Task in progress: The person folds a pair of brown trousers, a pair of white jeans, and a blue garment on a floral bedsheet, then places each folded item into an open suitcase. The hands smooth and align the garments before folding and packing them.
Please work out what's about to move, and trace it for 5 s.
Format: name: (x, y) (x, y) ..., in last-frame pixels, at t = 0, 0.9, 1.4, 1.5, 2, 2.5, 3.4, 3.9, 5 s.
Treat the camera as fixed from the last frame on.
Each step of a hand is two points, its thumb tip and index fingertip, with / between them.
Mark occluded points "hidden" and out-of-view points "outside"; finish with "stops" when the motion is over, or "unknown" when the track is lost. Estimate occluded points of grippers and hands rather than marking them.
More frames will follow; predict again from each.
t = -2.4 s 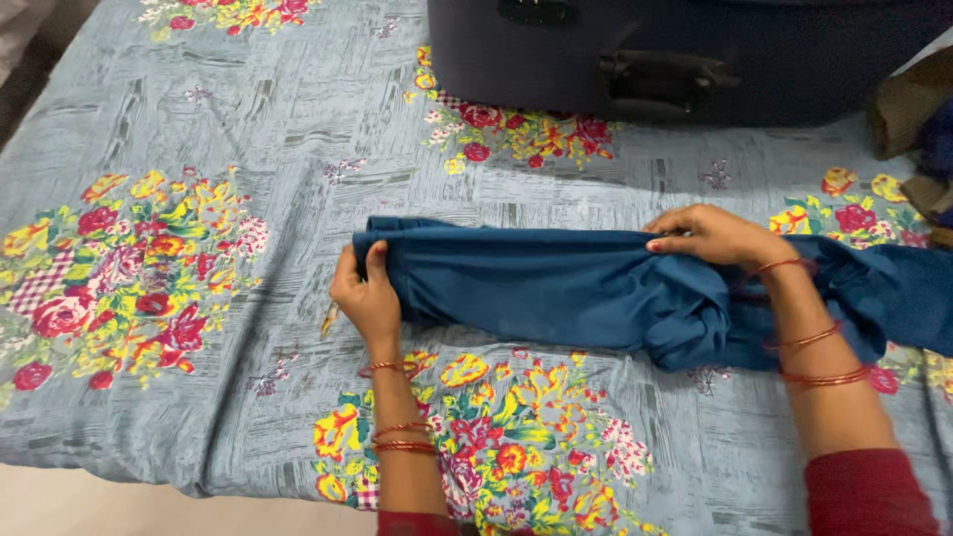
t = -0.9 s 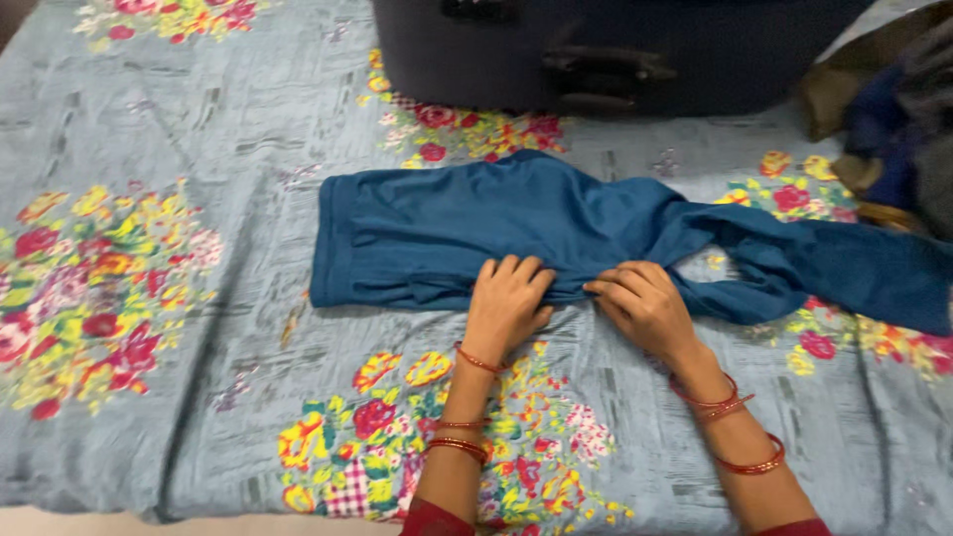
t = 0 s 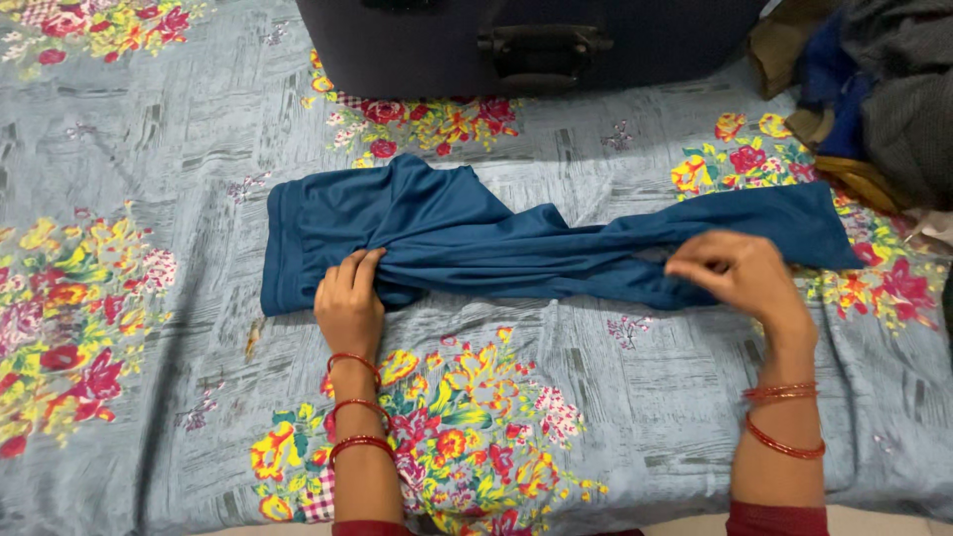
blue trousers: (521, 253) (529, 254) (514, 248) (513, 238) (474, 124) (501, 233) (502, 239) (527, 230) (538, 230)
left hand: (367, 275)/(379, 248) (357, 273)/(367, 245) (345, 266)/(361, 236) (323, 247)/(344, 221) (259, 158)/(277, 142) (369, 300)/(383, 258) (628, 251)/(636, 233) (653, 294)/(647, 273) (649, 279)/(662, 251)
right hand: (672, 278)/(677, 265) (679, 326)/(680, 299) (739, 234)/(734, 218) (789, 213)/(784, 198) (802, 114)/(817, 98) (683, 287)/(679, 270) (735, 228)/(729, 200) (801, 299)/(813, 276) (840, 234)/(880, 211)

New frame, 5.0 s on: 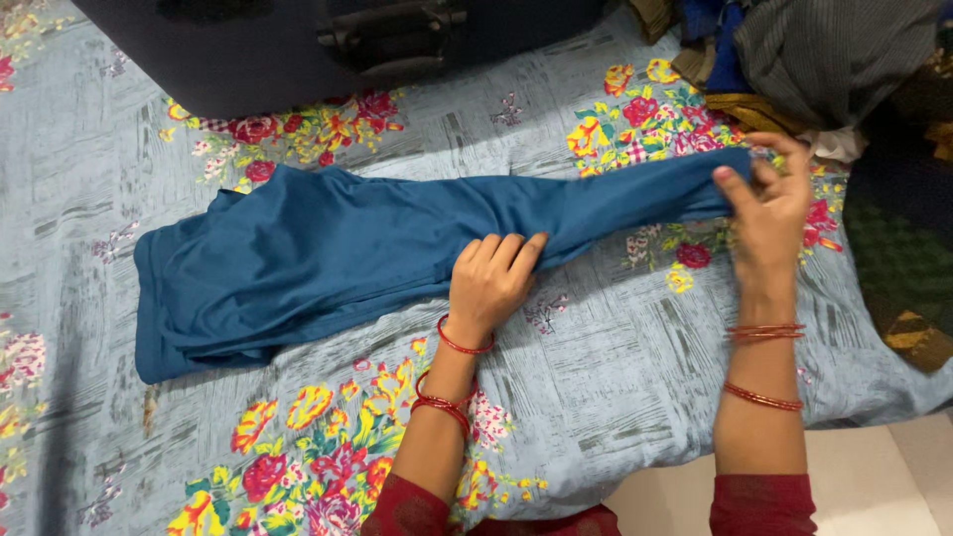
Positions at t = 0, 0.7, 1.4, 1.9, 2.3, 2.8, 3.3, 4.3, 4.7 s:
blue trousers: (417, 238) (412, 235) (393, 231) (420, 252) (409, 251) (407, 239) (413, 245) stops
left hand: (536, 269)/(541, 239) (538, 260)/(536, 247) (537, 211)/(522, 189) (585, 284)/(577, 260) (599, 261)/(576, 262) (625, 173)/(660, 147) (588, 204)/(619, 180) (663, 115)/(675, 103) (662, 136)/(670, 94)
right hand: (712, 184)/(744, 155) (698, 206)/(719, 211) (739, 129)/(761, 112) (697, 173)/(715, 182) (699, 180)/(714, 181) (678, 226)/(686, 176) (687, 215)/(693, 183) (719, 159)/(718, 100) (719, 155)/(716, 154)

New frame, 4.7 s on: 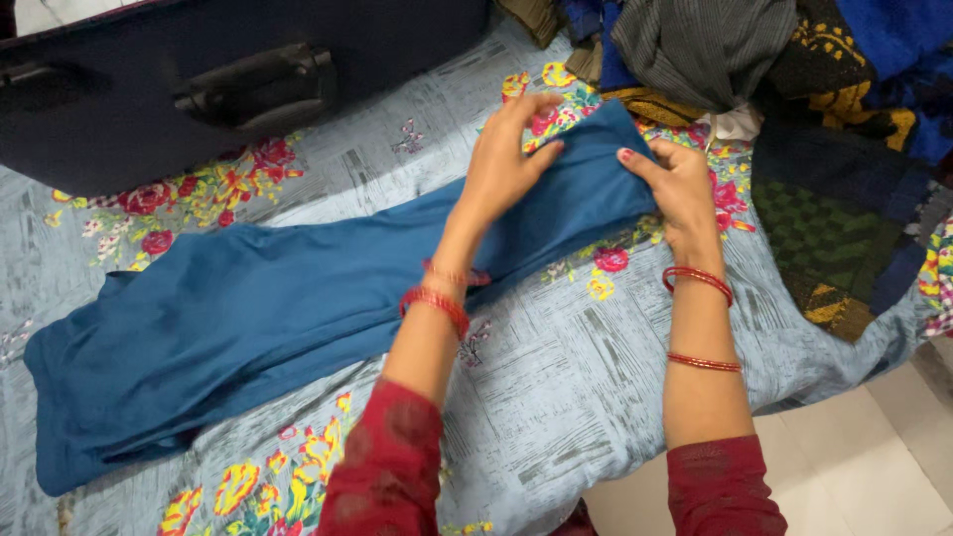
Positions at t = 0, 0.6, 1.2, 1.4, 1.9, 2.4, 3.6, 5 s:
blue trousers: (335, 290) (387, 282) (305, 322) (259, 336) (258, 318) (257, 336) (297, 311) (317, 306)
left hand: (557, 150)/(555, 107) (512, 313)/(509, 315) (407, 346)/(405, 333) (303, 327)/(338, 316) (305, 344)/(284, 324) (364, 366)/(339, 356) (399, 373)/(373, 312) (381, 349)/(379, 323)
right hand: (623, 158)/(623, 156) (696, 177)/(703, 171) (487, 181)/(496, 158) (313, 289)/(318, 260) (515, 205)/(523, 202) (466, 321)/(454, 308) (516, 228)/(535, 200) (384, 260)/(379, 238)

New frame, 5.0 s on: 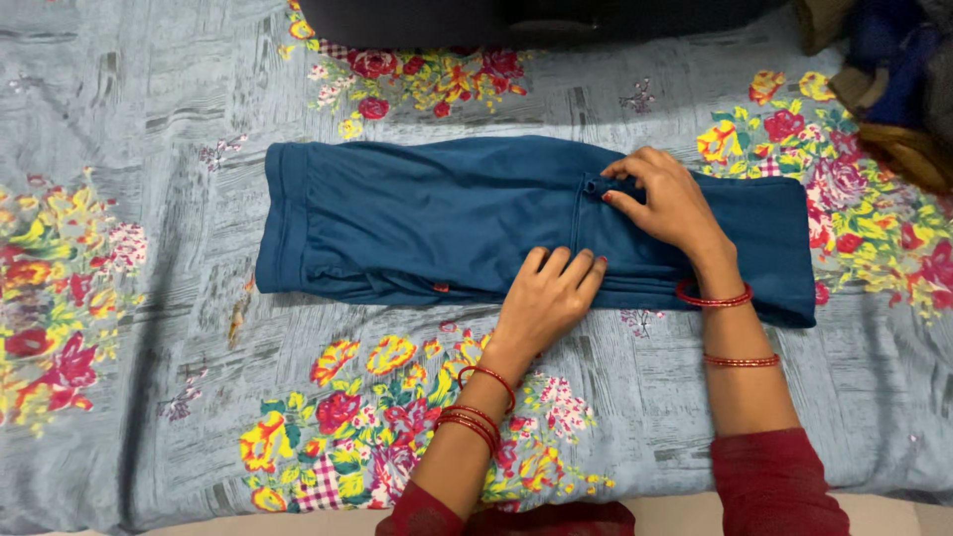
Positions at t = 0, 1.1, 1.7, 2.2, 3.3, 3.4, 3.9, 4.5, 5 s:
blue trousers: (529, 220) (520, 228) (521, 231) (526, 233) (622, 243) (583, 235) (504, 226) (490, 222) (484, 233)
left hand: (588, 285)/(596, 259) (643, 294)/(655, 266) (666, 308)/(674, 265) (767, 305)/(769, 261) (772, 281)/(774, 250) (681, 239)/(687, 229) (414, 228)/(420, 214) (409, 275)/(323, 242) (375, 273)/(325, 236)
right hand: (606, 201)/(608, 178) (762, 320)/(750, 293) (774, 233)/(801, 217) (794, 187)/(798, 213) (831, 134)/(836, 122) (732, 108)/(734, 97) (412, 125)/(435, 130) (432, 141)/(435, 130) (407, 153)/(407, 129)

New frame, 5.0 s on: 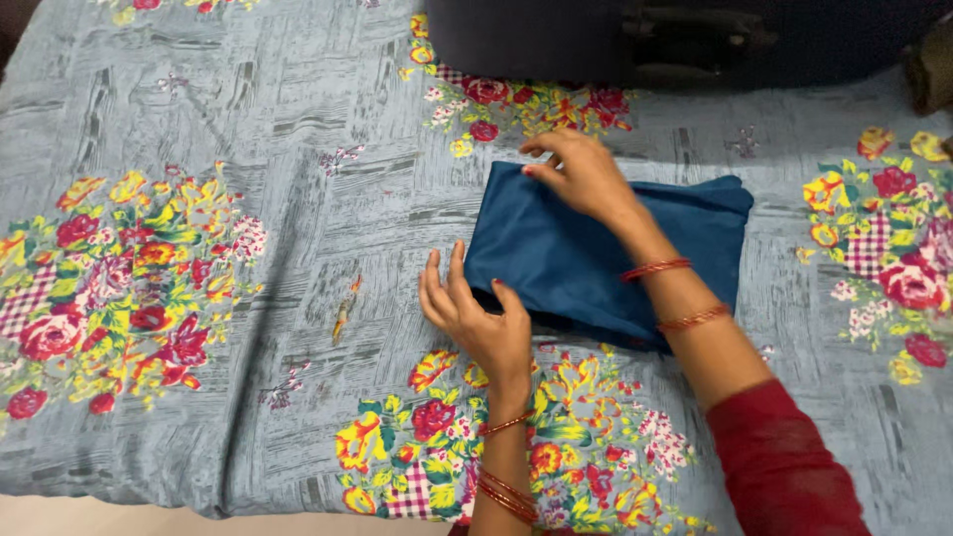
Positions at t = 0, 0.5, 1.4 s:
left hand: (496, 284)/(460, 243) (748, 367)/(742, 353) (717, 310)/(706, 277)
right hand: (527, 172)/(529, 149) (763, 212)/(761, 196) (744, 178)/(734, 161)

